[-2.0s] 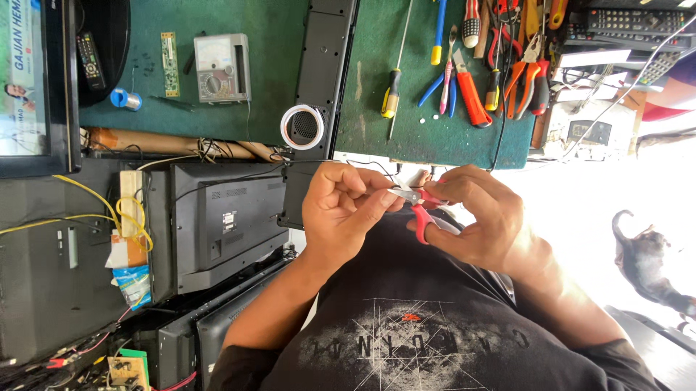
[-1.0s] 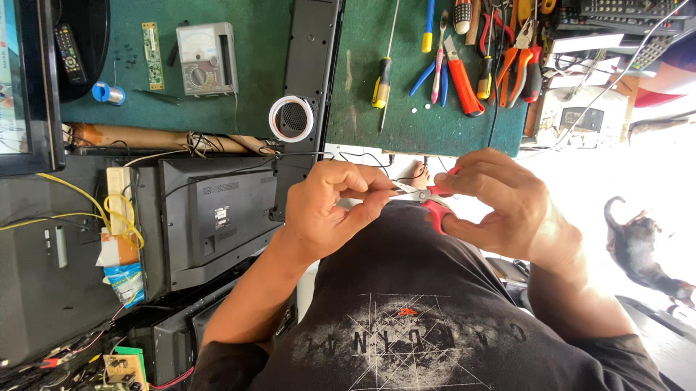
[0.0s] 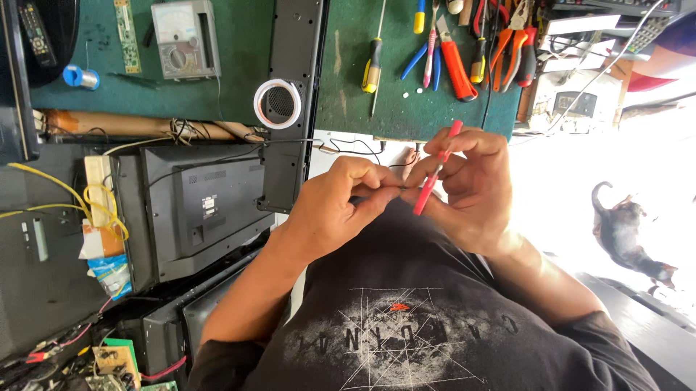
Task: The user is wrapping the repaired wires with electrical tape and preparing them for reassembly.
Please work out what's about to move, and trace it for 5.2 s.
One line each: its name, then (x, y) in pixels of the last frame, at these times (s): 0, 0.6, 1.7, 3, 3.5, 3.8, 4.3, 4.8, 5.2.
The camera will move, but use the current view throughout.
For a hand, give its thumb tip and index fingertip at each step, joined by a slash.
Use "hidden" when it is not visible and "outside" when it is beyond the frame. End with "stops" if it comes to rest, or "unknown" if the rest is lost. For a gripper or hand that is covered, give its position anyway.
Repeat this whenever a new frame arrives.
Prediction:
small red-handled scissors: (437, 169) (441, 155) (340, 222) (387, 178) (389, 175) (399, 180) (437, 150) (451, 133) (428, 143)
small round white pad: (402, 188) (401, 184) (308, 220) (344, 216) (355, 187) (363, 180) (393, 172) (402, 163) (386, 162)
left hand: (390, 196)/(371, 186) (396, 192)/(397, 175) (305, 223)/(305, 215) (337, 230)/(334, 206) (350, 193)/(347, 183) (356, 184)/(352, 174) (385, 177)/(384, 169) (394, 168)/(390, 160) (380, 167)/(376, 161)
right hand: (407, 202)/(452, 152) (404, 189)/(445, 140) (354, 230)/(342, 210) (348, 212)/(389, 160) (376, 208)/(398, 156) (410, 190)/(405, 161) (407, 185)/(451, 121) (409, 163)/(463, 105) (394, 180)/(446, 110)

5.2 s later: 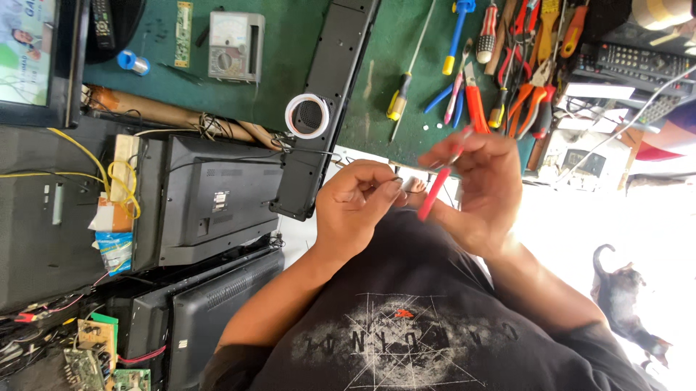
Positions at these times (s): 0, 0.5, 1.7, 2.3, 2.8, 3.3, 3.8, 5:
small red-handled scissors: (445, 172) (411, 192) (412, 196) (417, 202) (421, 205) (427, 202) (435, 188) (425, 172)
small round white pad: (403, 182) (384, 185) (383, 190) (384, 197) (386, 200) (389, 196) (390, 174) (387, 167)
left hand: (397, 186)/(395, 180) (387, 193)/(381, 186) (382, 199)/(374, 192) (385, 203)/(380, 200) (382, 205)/(379, 202) (387, 204)/(377, 205) (385, 178)/(384, 175) (390, 171)/(384, 165)
right hand: (409, 199)/(466, 145) (411, 211)/(417, 173) (415, 211)/(419, 188) (422, 216)/(421, 189) (430, 216)/(427, 193) (439, 212)/(435, 192) (436, 209)/(440, 170) (435, 179)/(436, 158)

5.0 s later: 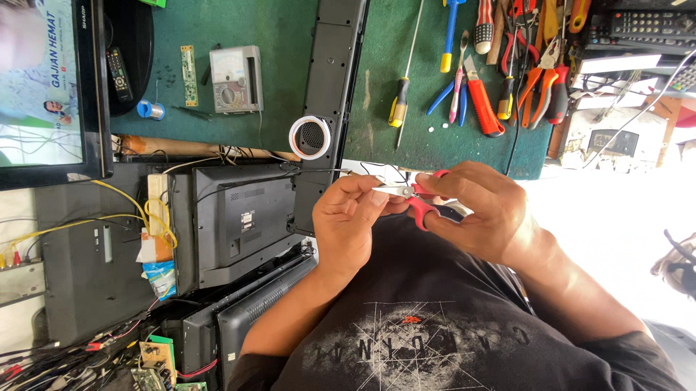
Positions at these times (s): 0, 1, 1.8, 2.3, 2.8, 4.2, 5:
small red-handled scissors: (414, 194) (424, 204) (424, 201) (444, 167) (445, 155) (440, 142) (440, 142)
red utility knife: (481, 101) (481, 101) (481, 101) (481, 101) (481, 101) (415, 194) (398, 231)
small round white pad: (380, 189) (384, 200) (380, 200) (376, 180) (359, 201) (346, 203) (343, 221)
left hand: (382, 194)/(377, 188) (385, 210)/(383, 200) (376, 206)/(376, 200) (373, 183)/(372, 182) (353, 203)/(347, 207) (344, 210)/(338, 203) (342, 229)/(334, 220)
right hand: (426, 198)/(421, 181) (436, 211)/(431, 198) (437, 204)/(428, 193) (442, 187)/(448, 156) (448, 171)/(454, 150) (421, 191)/(414, 167) (377, 249)/(353, 239)

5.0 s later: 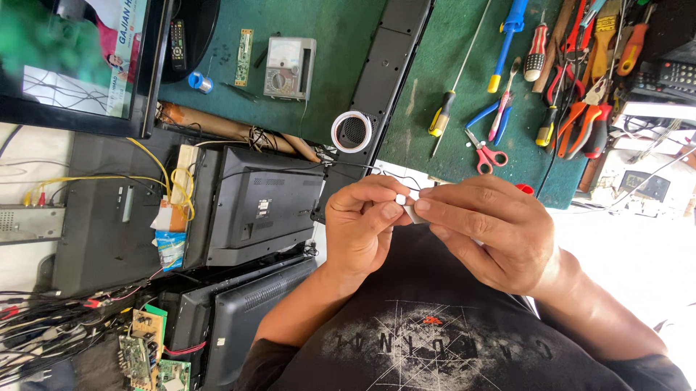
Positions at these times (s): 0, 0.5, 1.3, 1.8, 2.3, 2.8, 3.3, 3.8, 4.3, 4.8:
red utility knife: (478, 201) (486, 204) (488, 210) (488, 210) (491, 210) (490, 213) stops
small round white pad: (400, 200) (404, 205) (406, 209) stops
left hand: (397, 207)/(392, 198) (402, 215)/(394, 205) (404, 219)/(396, 211) (404, 219)/(395, 211) (405, 220)/(396, 210) (405, 219)/(397, 211) (403, 223)/(394, 213) (403, 223)/(396, 214) stops
right hand: (441, 223)/(423, 209) (444, 228)/(430, 214) (448, 233)/(431, 218) (449, 234)/(432, 218) (452, 234)/(433, 219) (454, 235)/(435, 220) (454, 239)/(434, 223) (452, 238)/(433, 223) (453, 240)/(434, 222) (454, 235)/(435, 218)

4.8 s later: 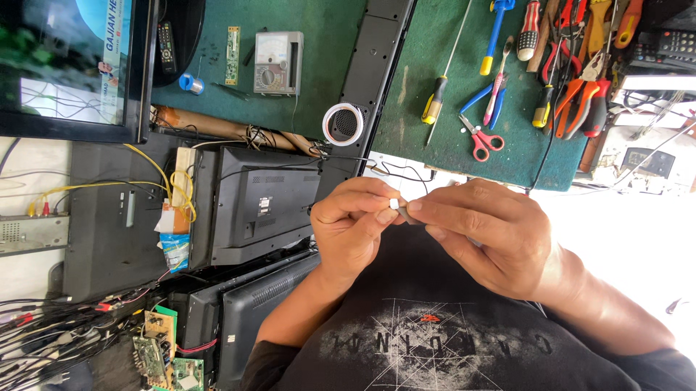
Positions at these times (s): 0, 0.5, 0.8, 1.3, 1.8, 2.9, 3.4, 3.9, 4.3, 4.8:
red utility knife: (473, 205) (502, 157) (511, 142) (520, 127) (505, 115) (519, 117) stops
small round white pad: (394, 204) (396, 197) (382, 185) (360, 157) hidden (376, 53) stops
left hand: (392, 212)/(384, 206) (394, 207)/(383, 199) (387, 193)/(374, 185) (360, 163)/(355, 155) (370, 75)/(372, 67) (370, 56)/(370, 50) (369, 58)/(369, 53) (371, 64)/(364, 45) (372, 58)/(360, 36) (372, 56)/(362, 48)
right hand: (437, 225)/(417, 208) (443, 214)/(417, 190) (472, 143)/(461, 125) (508, 129)/(519, 112) (499, 125)/(504, 103) (525, 146)/(532, 137) stops

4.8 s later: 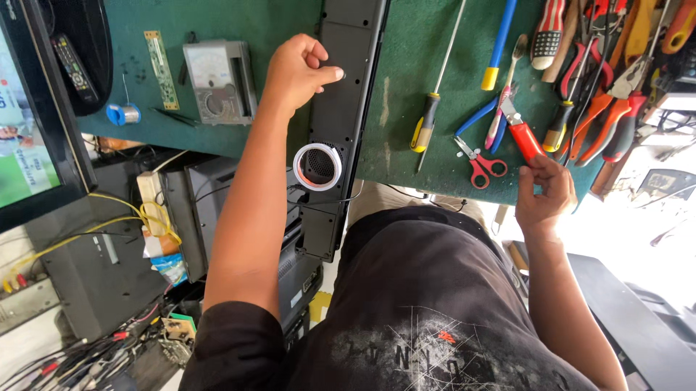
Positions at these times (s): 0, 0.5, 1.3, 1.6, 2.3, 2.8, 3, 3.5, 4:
small red-handled scissors: (478, 163) (478, 163) (478, 163) (477, 160) (427, 208) (473, 172) (503, 114) (516, 111) (516, 111)
left hand: (339, 73)/(325, 62) (342, 71)/(322, 64) (341, 65)/(333, 61) (381, 150)/(378, 144) (420, 193)/(421, 166) (364, 123)/(366, 129) (391, 135)/(385, 121) (405, 138)/(395, 133) outside
right hand: (528, 169)/(538, 160) (526, 167)/(537, 156) (515, 177)/(522, 168) (473, 180)/(491, 159) (421, 219)/(426, 209) (460, 172)/(472, 169) (490, 127)/(509, 130) (430, 159)/(431, 164) (459, 72)/(454, 70)

